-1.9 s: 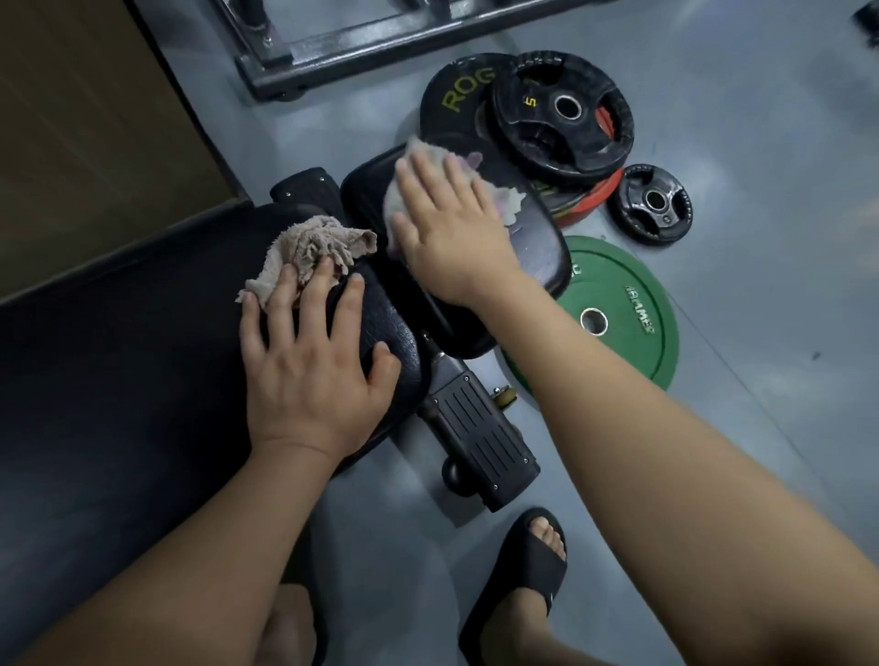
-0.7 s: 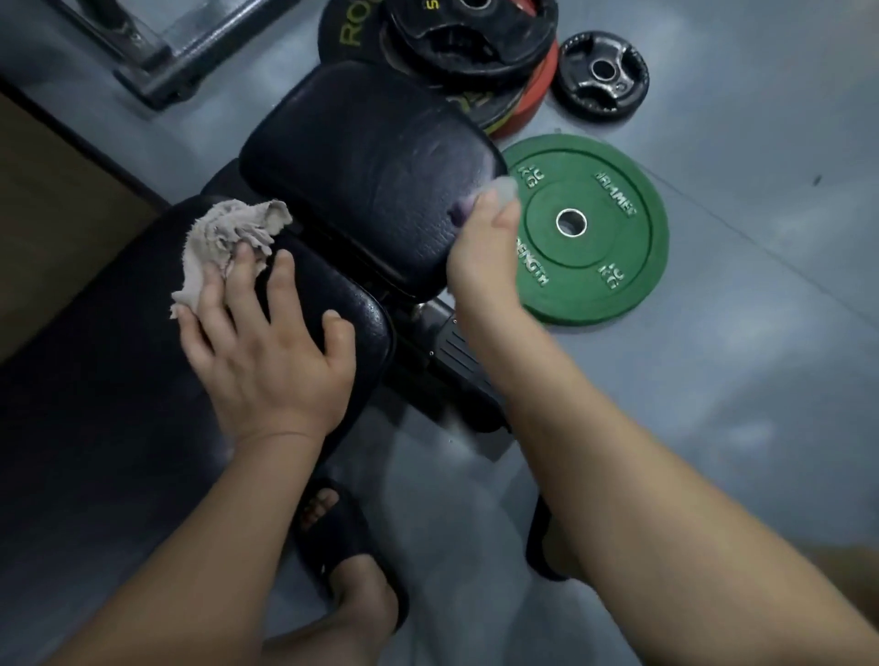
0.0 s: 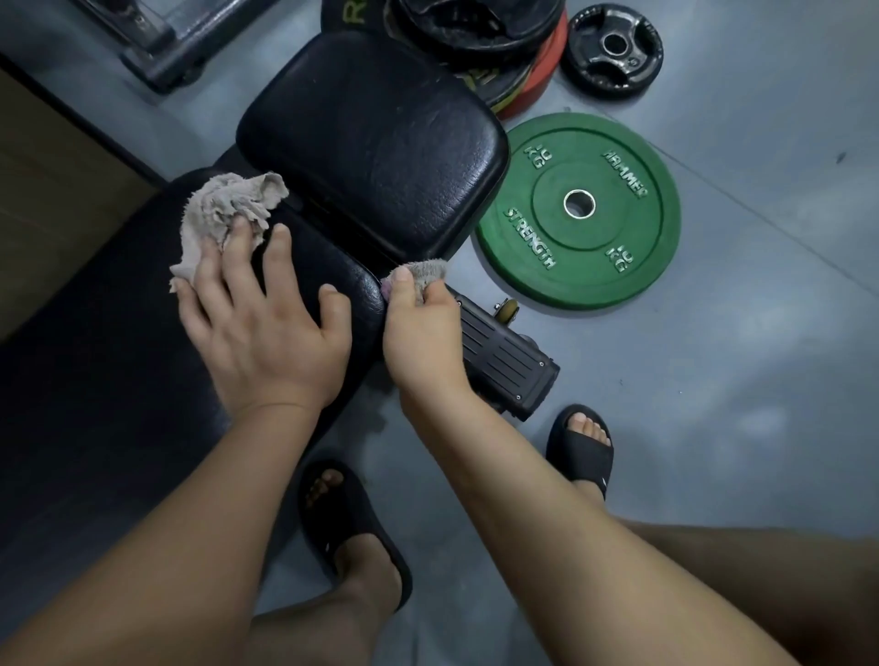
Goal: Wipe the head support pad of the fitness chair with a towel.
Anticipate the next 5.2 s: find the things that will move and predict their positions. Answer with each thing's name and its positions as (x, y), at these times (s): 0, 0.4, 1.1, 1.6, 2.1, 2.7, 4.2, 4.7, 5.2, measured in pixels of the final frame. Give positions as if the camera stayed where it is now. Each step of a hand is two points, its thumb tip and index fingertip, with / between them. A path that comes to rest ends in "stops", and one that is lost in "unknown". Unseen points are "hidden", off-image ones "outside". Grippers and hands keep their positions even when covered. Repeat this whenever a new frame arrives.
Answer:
purple and gray towel: (418, 276) (409, 278) (386, 213) (275, 122) (340, 84) (279, 118) (279, 128) (414, 85) (459, 188)
right hand: (404, 272)/(396, 278) (396, 269)/(381, 287) (400, 264)/(394, 199) (273, 156)/(260, 90) (339, 80)/(347, 23) (268, 132)/(253, 84) (225, 81)/(262, 68) (400, 12)/(428, 62) (471, 165)/(459, 220)

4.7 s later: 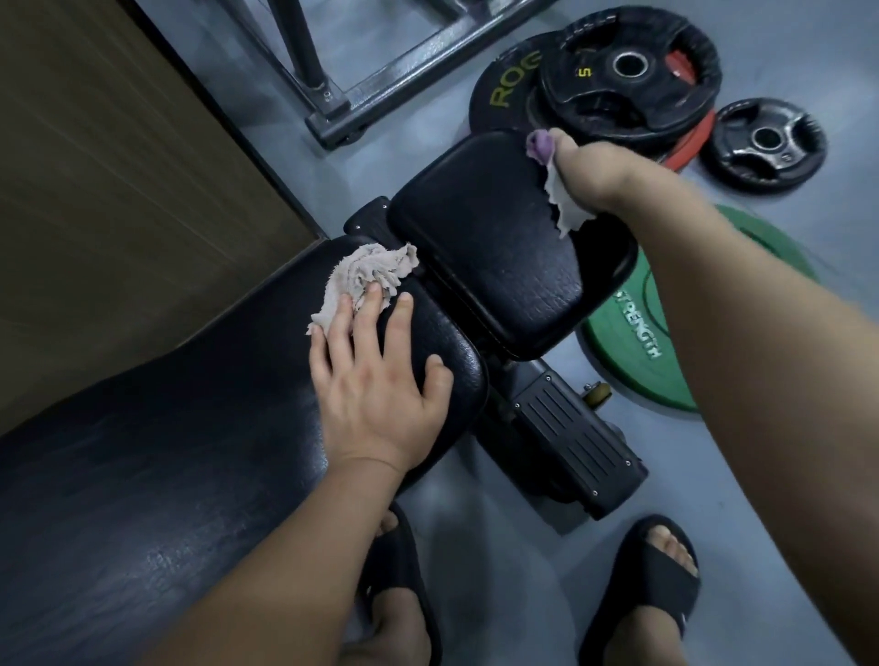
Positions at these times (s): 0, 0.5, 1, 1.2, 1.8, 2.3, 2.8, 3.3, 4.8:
beige frayed rag: (363, 276) (363, 276) (363, 276) (363, 276) (363, 276) (363, 276) (363, 276) (363, 276) (394, 260)
purple and gray towel: (556, 183) (584, 286) (622, 254) (553, 181) (505, 256) (468, 261) (480, 219) (457, 202) (513, 313)
left hand: (428, 354)/(395, 298) (430, 354)/(400, 298) (435, 359)/(404, 302) (435, 356)/(404, 299) (432, 357)/(399, 301) (432, 356)/(399, 302) (431, 357)/(398, 298) (429, 354)/(394, 298) (374, 285)/(368, 250)
right hand: (560, 125)/(574, 162) (602, 269)/(577, 315) (624, 265)/(615, 257) (568, 200)/(578, 156) (469, 294)/(453, 252) (444, 308)/(430, 266) (454, 248)/(437, 211) (421, 232)/(403, 202) (521, 320)/(500, 300)

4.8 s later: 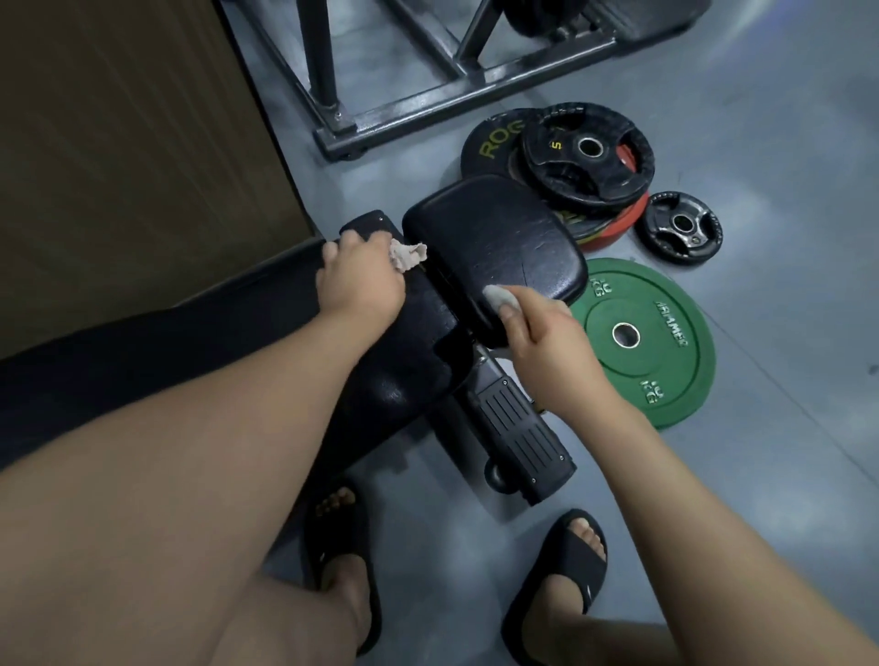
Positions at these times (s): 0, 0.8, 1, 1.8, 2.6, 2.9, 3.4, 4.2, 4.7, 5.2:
beige frayed rag: (404, 254) (262, 305) (250, 302) (223, 294) (211, 325) (220, 304) (179, 306) (171, 306) (175, 304) (162, 398)
purple and gray towel: (499, 298) (377, 323) (383, 253) (341, 298) (381, 278) (275, 324) (301, 240) (272, 257) (317, 253) (377, 413)
left hand: (388, 269)/(385, 242) (237, 325)/(232, 299) (220, 323)/(214, 295) (198, 317)/(193, 291) (181, 349)/(178, 320) (195, 328)/(194, 301) (157, 315)/(156, 306) (149, 317)/(147, 305) (147, 333)/(145, 306) (49, 390)/(99, 392)
right hand: (505, 302)/(489, 289) (388, 339)/(388, 307) (410, 266)/(403, 248) (370, 302)/(343, 280) (413, 296)/(390, 257) (297, 362)/(267, 327) (297, 239)/(321, 240) (291, 253)/(298, 251) (348, 255)/(337, 254) (383, 390)/(387, 423)

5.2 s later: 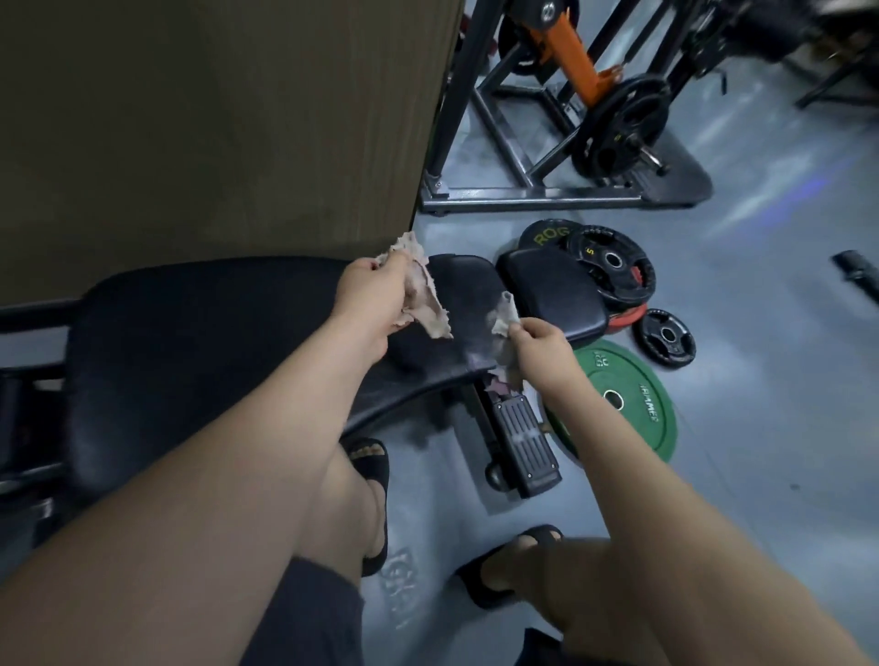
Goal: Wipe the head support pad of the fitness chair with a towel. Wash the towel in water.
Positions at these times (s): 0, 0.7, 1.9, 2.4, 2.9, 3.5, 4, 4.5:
beige frayed rag: (416, 286) outside hidden outside hidden outside outside outside
purple and gray towel: (504, 336) (228, 370) outside outside outside outside outside outside
left hand: (406, 256)/(410, 267) outside unknown
right hand: (514, 323)/(506, 344) (211, 324)/(199, 351) unknown

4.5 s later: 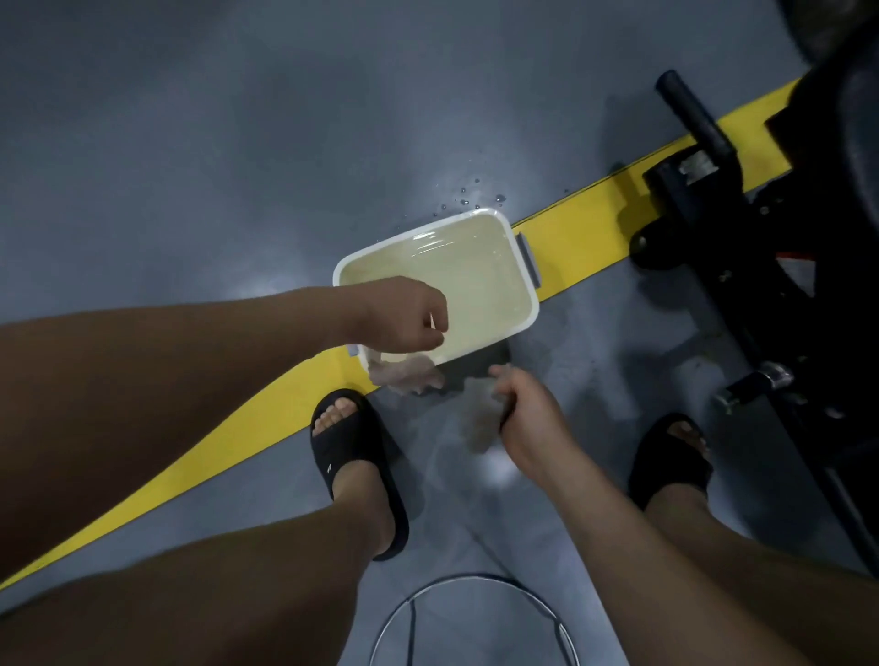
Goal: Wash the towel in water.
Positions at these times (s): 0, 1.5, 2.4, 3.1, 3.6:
purple and gray towel: (482, 411) (531, 331) (495, 319) (505, 338) (509, 345)
left hand: (439, 333)/(444, 323) (511, 320)/(530, 312) (544, 261)/(533, 287) (461, 290)/(474, 279) (477, 295)/(486, 288)
right hand: (495, 378)/(484, 375) (550, 312)/(558, 317) (553, 311)/(545, 299) (537, 389)/(529, 366) (523, 392)/(516, 387)

